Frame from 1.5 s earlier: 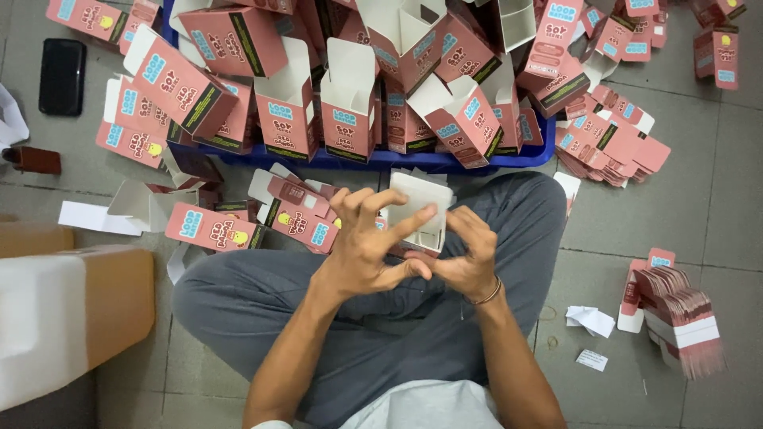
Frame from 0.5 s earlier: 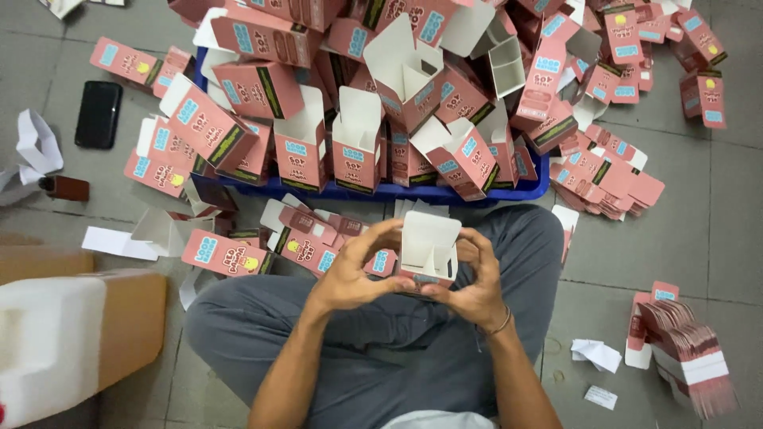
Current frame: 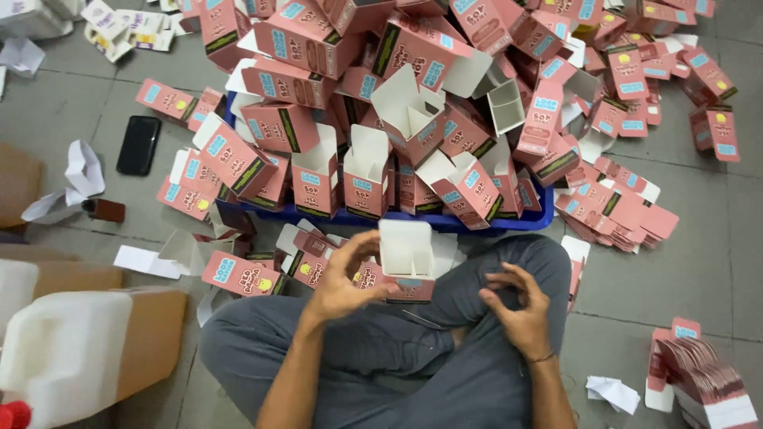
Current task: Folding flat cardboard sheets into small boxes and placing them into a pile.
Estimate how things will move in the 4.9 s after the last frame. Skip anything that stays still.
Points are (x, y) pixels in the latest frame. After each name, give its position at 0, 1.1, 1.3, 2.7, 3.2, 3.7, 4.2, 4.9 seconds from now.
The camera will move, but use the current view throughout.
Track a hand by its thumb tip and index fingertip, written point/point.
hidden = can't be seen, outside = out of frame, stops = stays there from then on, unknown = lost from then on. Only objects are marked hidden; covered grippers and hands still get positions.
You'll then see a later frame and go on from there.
pink cardboard box: (407, 262) (159, 175) (213, 150) (223, 137) stops
pink cardboard box: (373, 278) (373, 278) (373, 278) (373, 278) (368, 266) (350, 264) (353, 271) (358, 263)
left hand: (395, 295)/(389, 238) (143, 203)/(98, 176) (200, 164)/(154, 135) (357, 267)/(367, 243) (363, 282)/(374, 232) (378, 306)/(392, 232) (391, 283)/(396, 248) (387, 272)/(397, 235)
right hand: (483, 298)/(503, 265) (497, 271)/(508, 256) (496, 270)/(507, 257) (482, 266)/(494, 269) (476, 271)/(488, 268) (460, 279)/(471, 272) (396, 299)/(420, 242) (389, 288)/(423, 230)

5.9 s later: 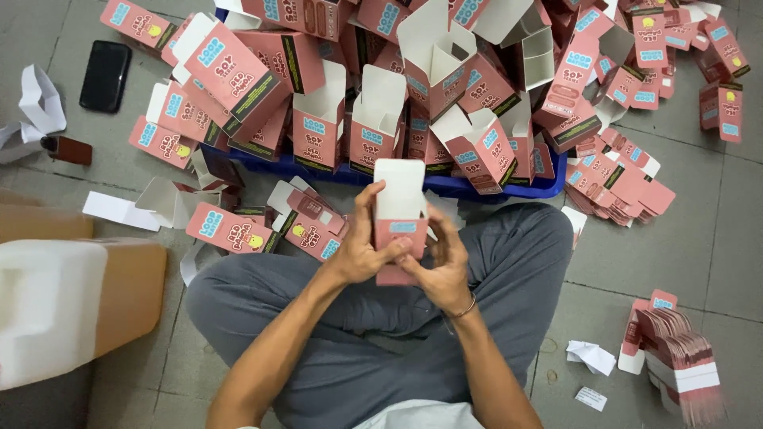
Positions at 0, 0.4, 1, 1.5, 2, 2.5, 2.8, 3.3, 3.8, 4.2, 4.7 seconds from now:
pink cardboard box: (399, 229) (404, 235) (411, 243) (414, 250) (414, 253) (412, 257) (409, 259) (411, 263) (421, 262) (435, 267) (456, 252)
left hand: (410, 242)/(386, 182) (406, 247)/(384, 201) (412, 251)/(404, 226) (398, 234)/(388, 187) (398, 243)/(397, 202) (410, 245)/(400, 225) (406, 232)/(409, 221) (411, 235)/(417, 225) (429, 237)/(434, 229) (407, 320)/(435, 233) (448, 293)/(432, 259)
right hand: (393, 259)/(428, 208) (408, 252)/(427, 206) (412, 254)/(425, 225) (415, 259)/(428, 234) (416, 257)/(430, 230) (415, 258)/(450, 226) (408, 263)/(436, 221) (410, 257)/(424, 226) (423, 246)/(440, 232) (440, 232)/(447, 201) (448, 282)/(464, 243)

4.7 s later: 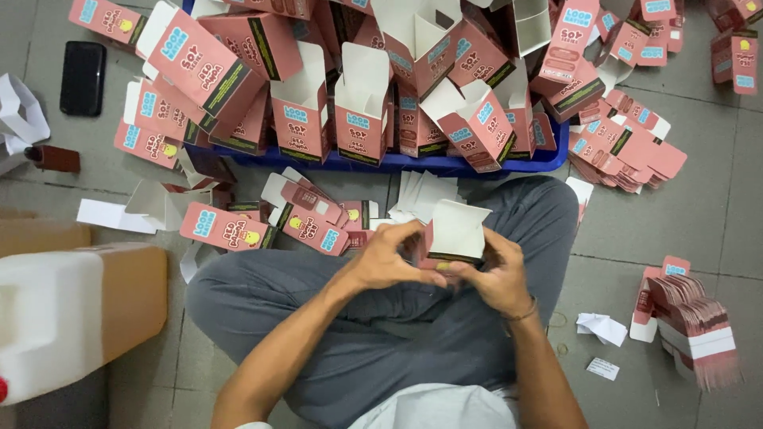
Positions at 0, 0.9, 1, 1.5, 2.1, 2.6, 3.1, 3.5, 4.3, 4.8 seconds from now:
pink cardboard box: (453, 237) (517, 249) (514, 247) (484, 233) (440, 235) (433, 240) (429, 237) (438, 238) (451, 235) (443, 228)
white cardboard divider insert: hidden (438, 200) (439, 202) (435, 197) (414, 218) (435, 246) (454, 250) (456, 247) (469, 242) hidden
left hand: (443, 282)/(427, 246) (422, 220)/(449, 189) (422, 222)/(447, 187) (442, 215)/(441, 177) (423, 249)/(421, 191) (440, 271)/(442, 220) (456, 280)/(463, 230) (468, 294)/(476, 239) (460, 275)/(454, 203) (461, 273)/(452, 191)
right hand: (445, 268)/(462, 227) (533, 257)/(542, 226) (525, 259)/(545, 221) (492, 249)/(522, 205) (449, 256)/(479, 209) (428, 271)/(462, 223) (430, 270)/(462, 227) (433, 271)/(479, 224) (466, 271)/(507, 213) (459, 264)/(479, 215)

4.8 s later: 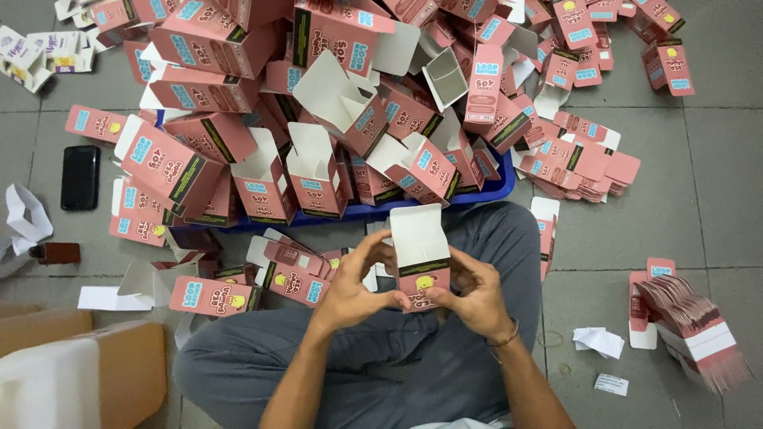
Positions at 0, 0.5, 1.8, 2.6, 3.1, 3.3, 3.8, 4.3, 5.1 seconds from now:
pink cardboard box: (421, 260) (475, 146) (477, 84) (415, 111) stops
pink cardboard box: (332, 269) (332, 269) (332, 269) (332, 269) (332, 269) (332, 269) (332, 269) (326, 273) (293, 292)
left hand: (416, 307)/(397, 230) (421, 293)/(422, 245) (420, 301)/(422, 262) (395, 295)/(393, 271) (362, 270)/(360, 244) (358, 274)/(360, 248) (345, 255)/(353, 238) (348, 251)/(352, 237) (377, 251)/(369, 215)
right hand: (421, 297)/(435, 247) (479, 172)/(504, 130) (499, 53)/(528, 25) (460, 148)/(513, 114) (495, 234)/(507, 243) (493, 234)/(504, 242) (491, 234)/(499, 239) (489, 234)/(500, 236) (382, 265)/(399, 221)

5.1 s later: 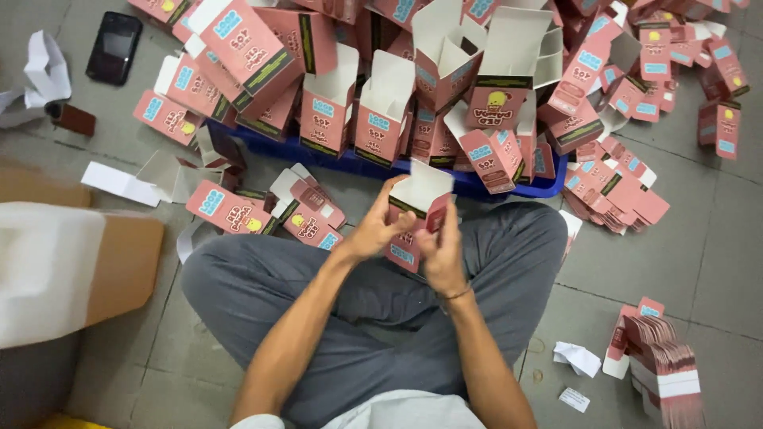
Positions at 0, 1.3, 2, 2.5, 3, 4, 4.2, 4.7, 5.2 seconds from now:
pink cardboard box: (417, 217) (500, 264) (463, 251) (433, 250) (440, 247) (448, 263) (467, 245) (519, 255) (513, 251)
left hand: (417, 218)/(413, 182) (420, 238)/(416, 224) (427, 227)/(422, 213) (409, 218)/(412, 209) (429, 226)/(438, 212) (433, 273)/(438, 239) (445, 272)/(441, 234) (415, 232)/(429, 211) (419, 235)/(433, 208)
right hand: (419, 233)/(439, 196) (426, 254)/(444, 221) (414, 244)/(437, 217) (404, 250)/(431, 206) (412, 242)/(430, 215) (462, 232)/(439, 218) (458, 299)/(462, 241) (504, 272)/(515, 270) (493, 268)/(506, 258)

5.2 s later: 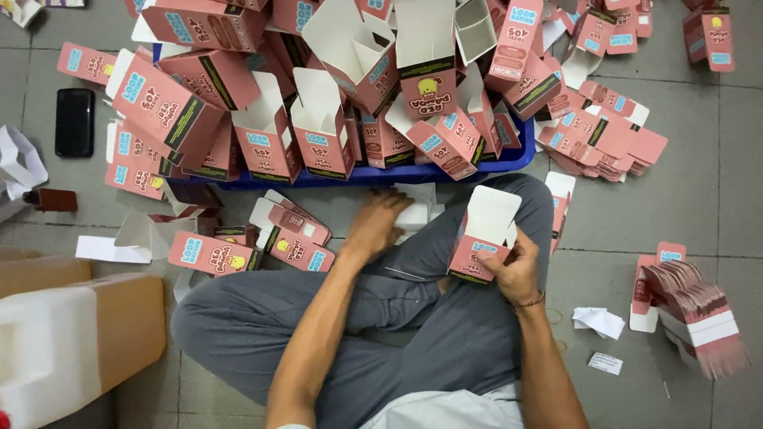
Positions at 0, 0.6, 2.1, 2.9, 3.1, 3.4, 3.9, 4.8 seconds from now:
pink cardboard box: (484, 236) (429, 238) (411, 230) (277, 92) (271, 50) (286, 55) stops
white cardboard divider insert: (412, 214) (359, 234) (409, 240) (300, 84) (267, 37) (286, 56) stops
left hand: (401, 231)/(412, 201) (372, 268)/(366, 214) (406, 276)/(401, 231) (280, 157)/(186, 86) (263, 100)/(164, 28) (278, 117)/(192, 62) (318, 258)/(318, 232) (313, 226)/(314, 223)
right hand: (471, 256)/(485, 243) (415, 268)/(427, 233) (395, 271)/(414, 229) (420, 258)/(442, 207) (421, 254)/(440, 208) (420, 254)/(439, 209) (420, 245)/(435, 213) (422, 240)/(434, 215)

